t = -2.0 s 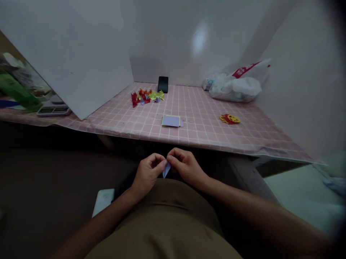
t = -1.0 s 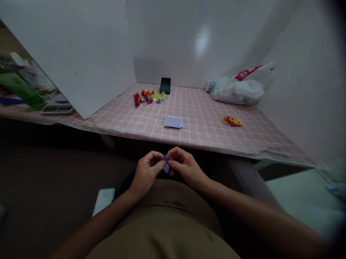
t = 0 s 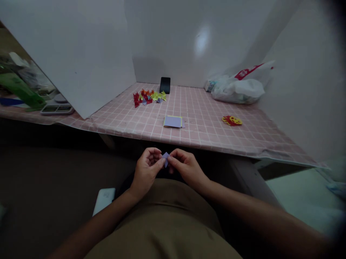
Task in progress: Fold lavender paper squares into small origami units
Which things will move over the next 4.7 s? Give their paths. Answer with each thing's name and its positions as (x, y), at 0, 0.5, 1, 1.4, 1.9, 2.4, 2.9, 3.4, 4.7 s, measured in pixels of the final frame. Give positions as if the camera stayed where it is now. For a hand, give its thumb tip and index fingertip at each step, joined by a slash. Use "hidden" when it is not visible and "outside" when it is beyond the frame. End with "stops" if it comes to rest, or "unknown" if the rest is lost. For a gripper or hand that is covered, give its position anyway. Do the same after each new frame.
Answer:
left hand: (166, 159)/(162, 156) (165, 158)/(165, 160) (164, 158)/(163, 160) (163, 156)/(161, 162) (161, 155)/(161, 157) (167, 161)/(164, 156) (163, 157)/(161, 158) (167, 160)/(164, 160) (165, 158)/(163, 160)
right hand: (167, 158)/(170, 163) (167, 160)/(169, 163) (167, 159)/(167, 163) (166, 158)/(167, 162) (165, 160)/(167, 156) (167, 158)/(169, 156) (170, 153)/(171, 151) (169, 158)/(170, 157) (167, 158)/(169, 158)

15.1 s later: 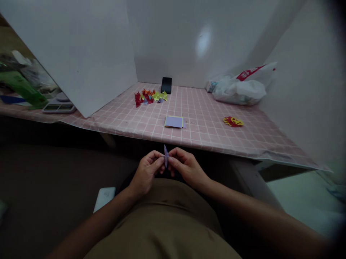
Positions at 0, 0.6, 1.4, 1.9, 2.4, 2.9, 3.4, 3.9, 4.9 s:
right hand: (167, 159)/(168, 162) (167, 158)/(169, 161) (167, 158)/(169, 164) (169, 162)/(172, 169) (170, 161)/(172, 167) (170, 161)/(169, 161) (170, 163)/(167, 164) (168, 161)/(170, 165) (169, 156)/(172, 160)

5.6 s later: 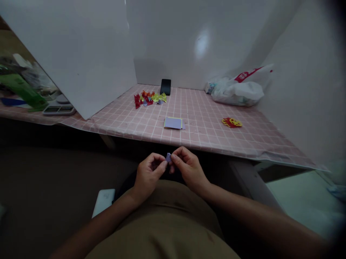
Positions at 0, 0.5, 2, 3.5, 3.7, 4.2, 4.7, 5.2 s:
folded lavender origami paper: (169, 159) (167, 159) (170, 153) (177, 136) (179, 138) (178, 138) (175, 137) (176, 135)
left hand: (168, 161)/(166, 163) (163, 163)/(163, 166) (169, 146)/(169, 154) (181, 137)/(179, 142) (183, 138)/(182, 144) (181, 138)/(178, 144) (179, 139)/(177, 146) (177, 137)/(179, 142)
right hand: (170, 155)/(174, 160) (168, 159)/(170, 159) (172, 151)/(176, 155) (176, 130)/(183, 142) (180, 127)/(185, 141) (181, 128)/(183, 143) (177, 132)/(181, 143) (185, 129)/(185, 143)

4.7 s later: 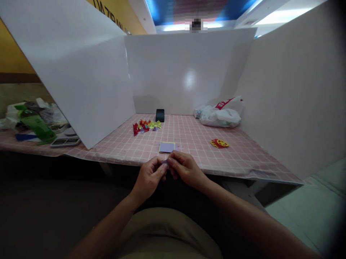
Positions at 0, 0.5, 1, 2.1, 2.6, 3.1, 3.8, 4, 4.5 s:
folded lavender origami paper: (165, 163) (166, 161) (167, 162) (169, 170) (169, 175) (168, 175) (168, 175) (167, 173) (165, 172)
left hand: (169, 164)/(168, 170) (167, 162)/(170, 167) (168, 165)/(169, 167) (162, 173)/(166, 172) (163, 178)/(166, 179) (162, 177)/(167, 174) (164, 178)/(166, 175) (164, 175)/(165, 175) (165, 173)/(164, 179)
right hand: (167, 159)/(171, 168) (172, 156)/(174, 167) (171, 163)/(173, 168) (171, 171)/(170, 175) (173, 177)/(168, 179) (174, 175)/(166, 178) (173, 176)/(166, 179) (170, 176)/(167, 174) (167, 177)/(169, 181)

